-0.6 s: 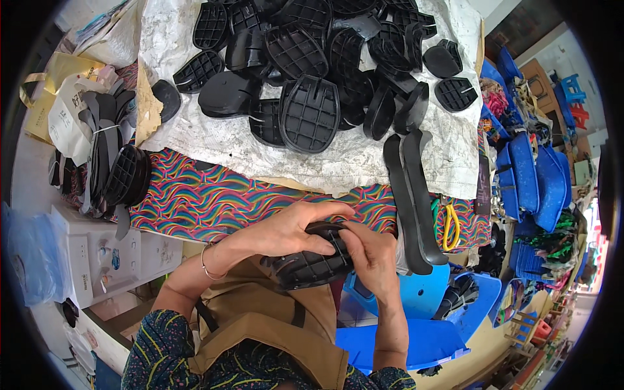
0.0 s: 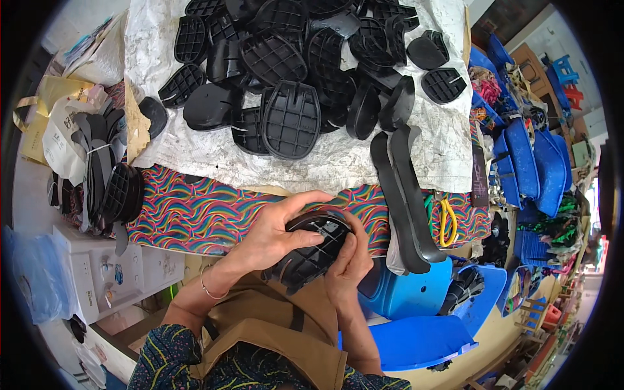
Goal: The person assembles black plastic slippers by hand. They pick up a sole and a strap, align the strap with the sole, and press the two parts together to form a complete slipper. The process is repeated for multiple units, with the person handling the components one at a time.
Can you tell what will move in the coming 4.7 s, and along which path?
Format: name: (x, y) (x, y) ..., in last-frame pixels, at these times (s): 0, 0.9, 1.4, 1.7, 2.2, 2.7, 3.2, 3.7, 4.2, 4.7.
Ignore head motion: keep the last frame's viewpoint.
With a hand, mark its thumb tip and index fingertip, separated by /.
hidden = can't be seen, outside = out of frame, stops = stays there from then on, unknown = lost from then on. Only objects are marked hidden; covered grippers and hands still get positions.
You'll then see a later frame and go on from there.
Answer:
black plastic sole piece with edge strip: (312, 248) (306, 218) (307, 223) (332, 221) (323, 232) (322, 235) (311, 227) (313, 216) (318, 215) (332, 219)
left hand: (321, 241)/(329, 199) (304, 214)/(282, 180) (310, 216)/(294, 176) (323, 229)/(336, 192) (301, 235)/(322, 186) (315, 236)/(317, 181) (311, 236)/(305, 169) (306, 225)/(307, 203) (309, 217)/(296, 202) (318, 221)/(318, 188)
right hand: (350, 235)/(352, 212) (321, 243)/(314, 224) (332, 228)/(329, 232) (342, 230)/(345, 207) (335, 252)/(343, 224) (318, 245)/(322, 217) (323, 235)/(325, 210) (322, 231)/(326, 207) (325, 224)/(329, 201) (357, 221)/(355, 204)

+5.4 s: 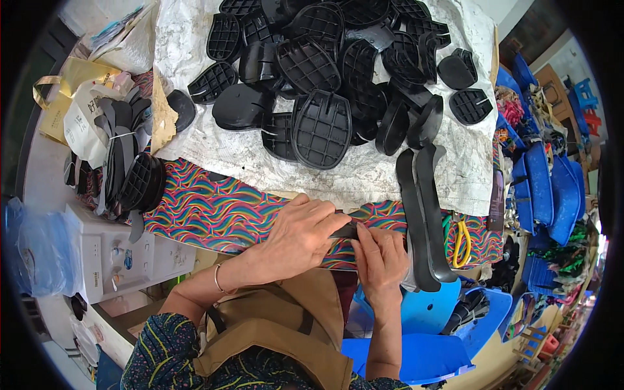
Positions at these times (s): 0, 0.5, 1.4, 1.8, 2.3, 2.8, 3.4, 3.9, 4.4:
black plastic sole piece with edge strip: (345, 231) (340, 225) (340, 227) (340, 255) (367, 228) (356, 242) (344, 249) (334, 256) (328, 258)
left hand: (330, 238)/(346, 219) (339, 233)/(353, 210) (327, 232)/(347, 216) (325, 270)/(344, 272) (331, 221)/(343, 223) (334, 205)/(346, 222) (333, 226)/(339, 224) (344, 237)/(348, 234) (336, 239)/(347, 233)
right hand: (355, 242)/(363, 226) (355, 233)/(367, 231) (350, 236)/(362, 249) (387, 235)/(355, 236) (401, 241)/(394, 218) (396, 249)/(378, 233) (384, 245)/(362, 240) (370, 245)/(354, 242) (368, 243)/(348, 243)

